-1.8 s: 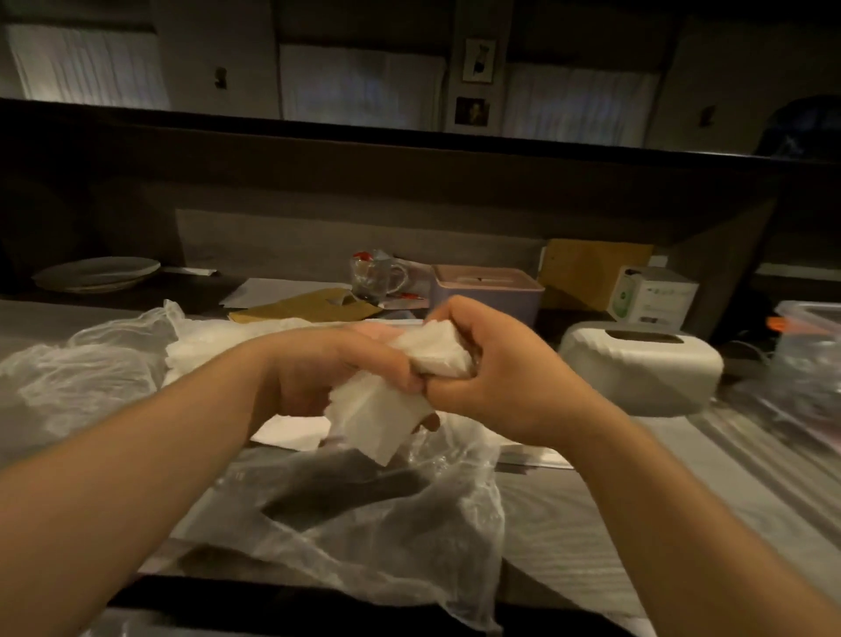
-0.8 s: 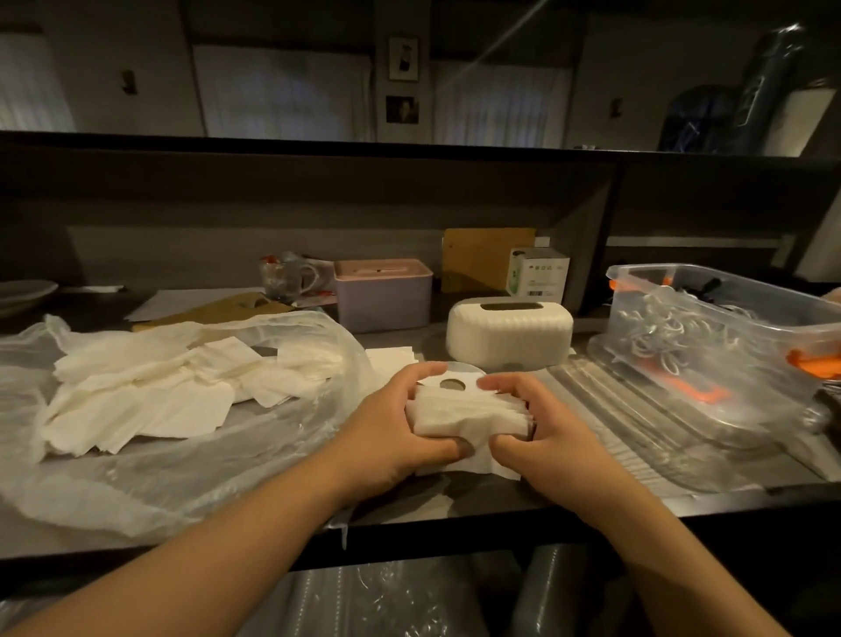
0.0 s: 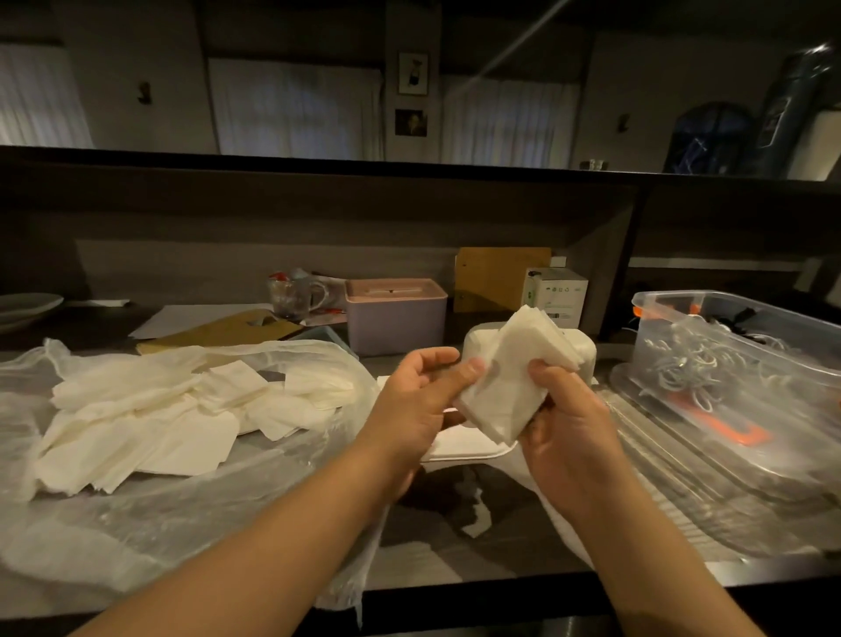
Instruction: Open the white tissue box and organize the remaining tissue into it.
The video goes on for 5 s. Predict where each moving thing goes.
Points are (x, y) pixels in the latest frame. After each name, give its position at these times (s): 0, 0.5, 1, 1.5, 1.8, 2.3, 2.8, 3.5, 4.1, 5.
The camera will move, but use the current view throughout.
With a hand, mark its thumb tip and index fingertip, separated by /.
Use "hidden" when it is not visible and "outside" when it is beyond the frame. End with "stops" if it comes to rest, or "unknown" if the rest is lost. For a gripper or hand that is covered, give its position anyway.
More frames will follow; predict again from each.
thick stack of white tissues: (516, 373) (477, 391) (476, 405) stops
small bunch of folded white tissues: hidden hidden hidden hidden hidden hidden (210, 386) (221, 358) (206, 386) (194, 394)
left hand: (484, 361)/(466, 356) (384, 362)/(376, 360) (385, 376)/(385, 377) (395, 360)/(397, 359) (384, 339)/(377, 376) (191, 349)/(203, 366) (173, 362)/(205, 350) (170, 320)/(218, 332) (158, 301)/(242, 339) (169, 315)/(246, 345)
right hand: (525, 363)/(527, 346) (469, 372)/(487, 366) (483, 379)/(490, 377) (492, 348)/(499, 341) (390, 340)/(384, 347) (218, 392)/(213, 360) (223, 383)/(216, 374) (255, 335)/(239, 335) (229, 345)/(232, 357) (189, 347)/(190, 337)

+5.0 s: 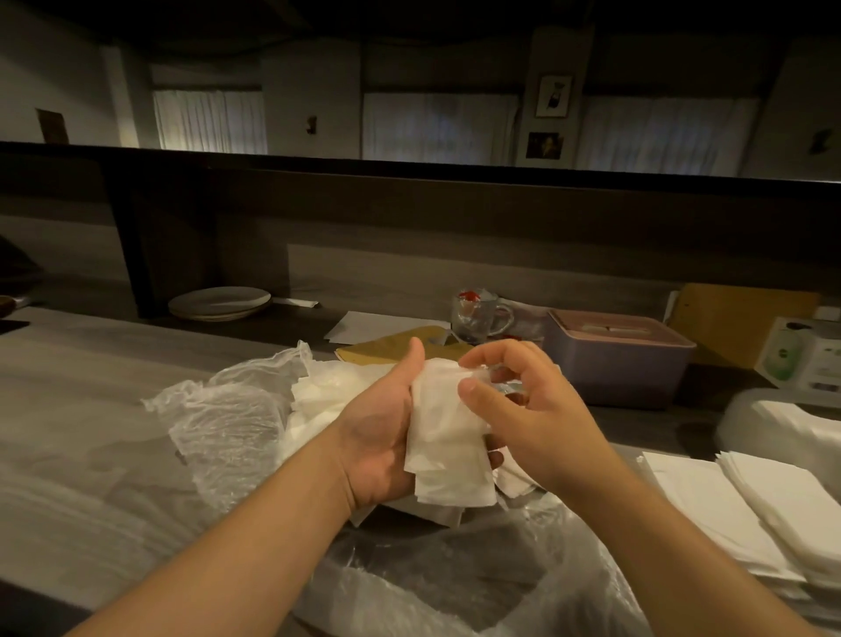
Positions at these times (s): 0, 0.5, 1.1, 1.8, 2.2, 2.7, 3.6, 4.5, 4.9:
small bunch of folded white tissues: (449, 433) (446, 431) (444, 434) (430, 411) (445, 435) (443, 440) (442, 445) (448, 436) (452, 435)
left hand: (423, 335)/(499, 382) (417, 339)/(472, 382) (441, 373)/(472, 392) (423, 367)/(461, 397) (429, 348)/(488, 392) (442, 361)/(487, 389) (461, 357)/(501, 398) (474, 425)/(505, 415) (480, 431)/(509, 420)
right hand: (457, 378)/(458, 367) (448, 388)/(459, 355) (455, 385)/(454, 411) (447, 431)/(429, 414) (461, 392)/(455, 404) (440, 417)/(455, 374) (456, 389)/(473, 364) (453, 391)/(463, 379) (466, 381)/(470, 379)

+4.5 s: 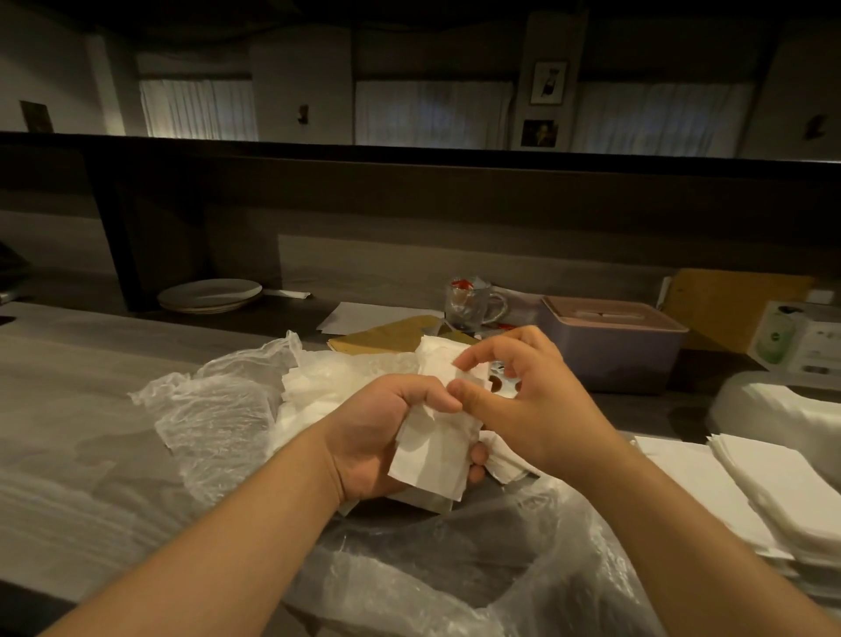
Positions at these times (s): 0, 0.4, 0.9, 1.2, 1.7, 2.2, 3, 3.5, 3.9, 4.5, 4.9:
small bunch of folded white tissues: (439, 423) (444, 422) (446, 427) (431, 409) (420, 405) (420, 408) (400, 374) (391, 375) (393, 378) stops
loose white tissue sheet: hidden hidden hidden hidden hidden hidden (425, 470) (421, 467) (421, 467) (421, 468) (452, 462)
left hand: (465, 411)/(497, 401) (470, 418)/(501, 407) (470, 393)/(509, 393) (434, 351)/(476, 372) (411, 338)/(464, 363) (414, 347)/(459, 372) (386, 329)/(420, 330) (362, 322)/(408, 333) (366, 326)/(411, 337) (369, 324)/(417, 340) (378, 326)/(417, 343)
right hand: (444, 378)/(454, 366) (457, 368)/(461, 366) (466, 359)/(453, 332) (437, 382)/(442, 337) (412, 452)/(405, 412) (427, 420)/(415, 413) (466, 385)/(464, 397) (419, 472)/(442, 438) (419, 460)/(435, 432) (421, 451)/(430, 434) (456, 417)/(459, 408)

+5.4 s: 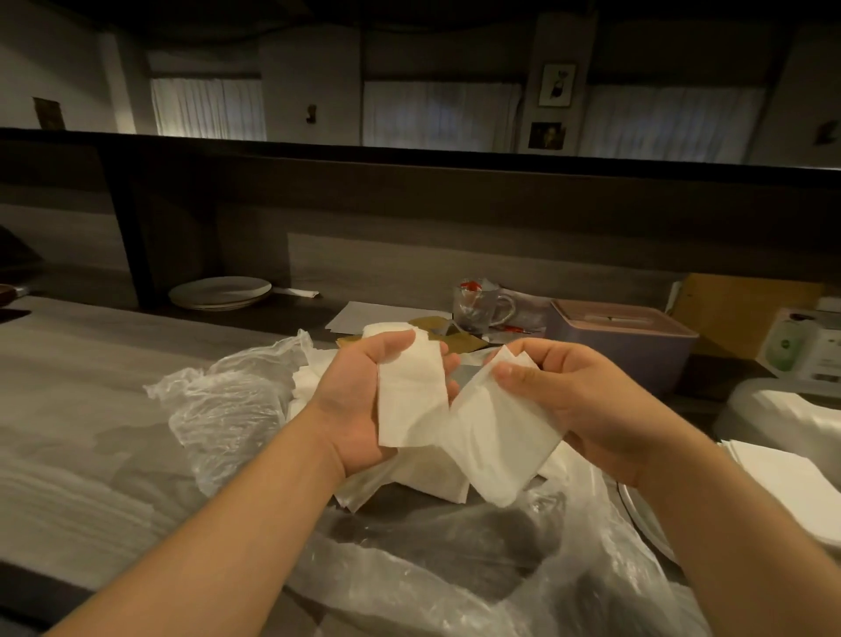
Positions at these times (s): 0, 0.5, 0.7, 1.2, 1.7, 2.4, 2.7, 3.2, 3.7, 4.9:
small bunch of folded white tissues: (411, 389) (398, 382) (401, 385) (405, 387) (420, 386) (437, 425) (434, 426) (440, 427) (435, 431) (429, 431)
loose white tissue sheet: (499, 428) (459, 443) (456, 444) (466, 433) (464, 440) hidden hidden hidden hidden hidden
left hand: (415, 339)/(438, 348) (390, 323)/(423, 338) (395, 325)/(426, 343) (409, 340)/(427, 352) (450, 358)/(473, 366) (470, 407)/(510, 393) (471, 411)/(509, 399) (477, 422)/(499, 393) (476, 425)/(514, 397) (475, 431)/(506, 404)
right hand: (485, 368)/(475, 369) (423, 518)/(466, 464) (461, 491)/(463, 440) (475, 456)/(465, 430) (475, 398)/(460, 375) (449, 394)/(457, 361) (443, 400)/(458, 383) (461, 373)/(469, 378) (461, 391)/(455, 373) (459, 394)/(446, 394)

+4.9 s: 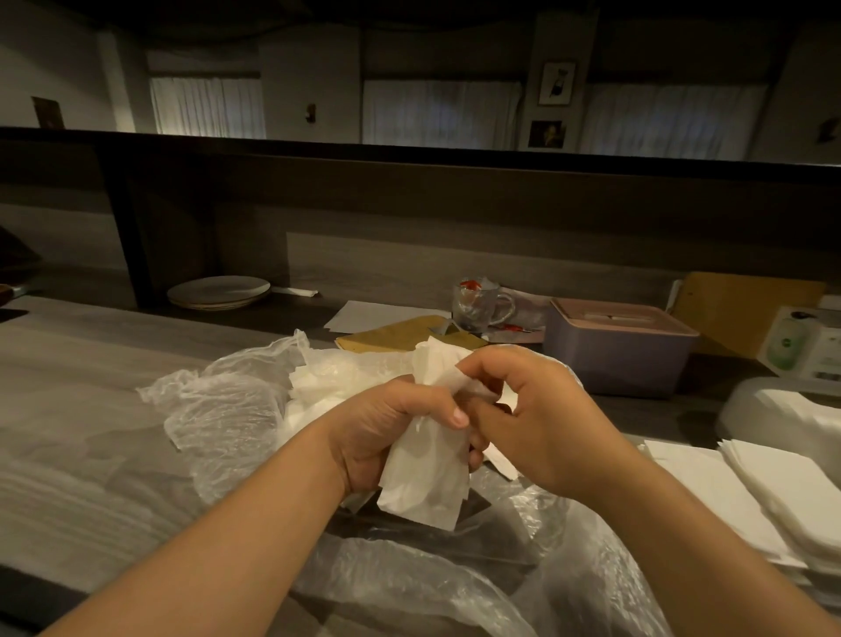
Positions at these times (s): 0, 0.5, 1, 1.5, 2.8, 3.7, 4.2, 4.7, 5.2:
small bunch of folded white tissues: (428, 431) (424, 403) (422, 375) (437, 416) (438, 426) (447, 421) (437, 405) (421, 395) (444, 425)
left hand: (475, 431)/(506, 403) (436, 333)/(474, 359) (454, 337)/(474, 330) (467, 414)/(490, 387) (486, 430)/(507, 401) (430, 326)/(482, 377) (430, 333)/(467, 357) (422, 330)/(455, 354) (466, 358)/(497, 383)
right hand: (458, 394)/(445, 393) (411, 458)/(431, 395) (406, 438)/(438, 382) (466, 376)/(464, 352) (462, 380)/(461, 362) (462, 388)/(453, 380) (483, 377)/(463, 365) (461, 393)/(459, 386) (493, 347)/(485, 327)

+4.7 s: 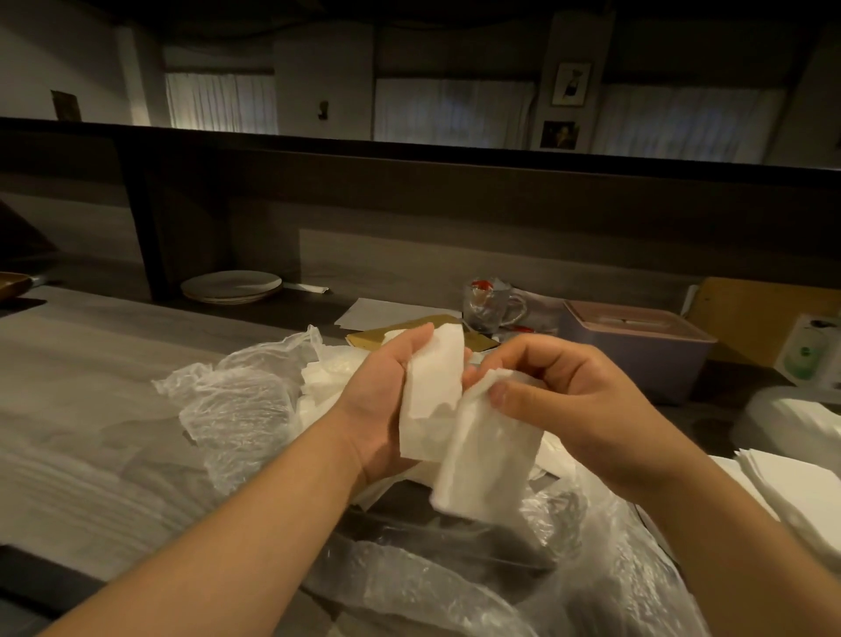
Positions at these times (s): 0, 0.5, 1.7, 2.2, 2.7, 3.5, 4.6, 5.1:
small bunch of folded white tissues: (434, 394) (458, 425) (447, 407) (450, 407) (465, 422) (445, 408) (434, 410) (471, 445)
left hand: (437, 329)/(468, 354) (481, 358)/(511, 384) (441, 335)/(488, 381) (457, 346)/(497, 360) (450, 335)/(496, 369) (441, 338)/(480, 371) (428, 333)/(467, 361) (469, 343)/(517, 384)
right hand: (476, 394)/(475, 387) (509, 348)/(502, 328) (493, 356)/(484, 355) (506, 395)/(480, 400) (488, 374)/(472, 372) (430, 438)/(431, 395) (431, 460)/(420, 422) (483, 392)/(474, 391)

